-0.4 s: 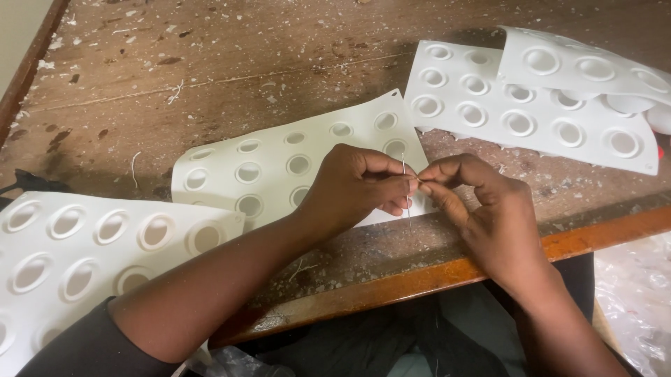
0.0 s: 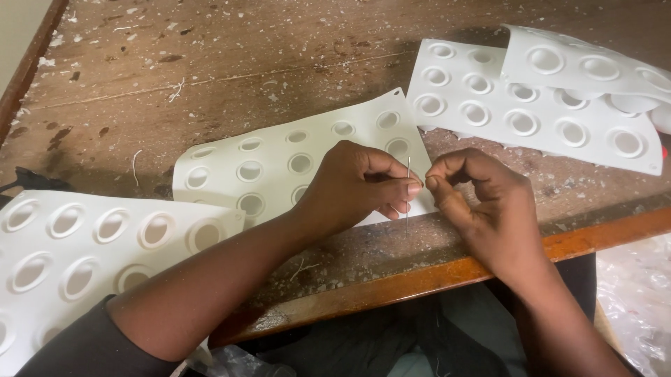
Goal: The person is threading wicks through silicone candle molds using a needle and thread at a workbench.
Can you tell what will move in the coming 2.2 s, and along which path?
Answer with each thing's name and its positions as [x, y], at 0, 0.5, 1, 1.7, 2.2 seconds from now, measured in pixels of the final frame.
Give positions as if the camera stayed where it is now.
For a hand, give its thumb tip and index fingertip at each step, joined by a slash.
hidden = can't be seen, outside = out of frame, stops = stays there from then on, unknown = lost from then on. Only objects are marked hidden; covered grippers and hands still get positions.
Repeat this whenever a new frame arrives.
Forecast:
thin metal needle: [408, 193] [408, 206] [408, 206] [405, 210] [415, 210]
left hand: [413, 187]/[414, 187] [422, 196]/[419, 198] [419, 199]/[419, 201] [420, 203]/[418, 208] [421, 183]/[423, 171]
right hand: [435, 187]/[430, 177] [433, 175]/[426, 169] [431, 179]/[424, 174] [428, 181]/[422, 181] [427, 179]/[419, 185]

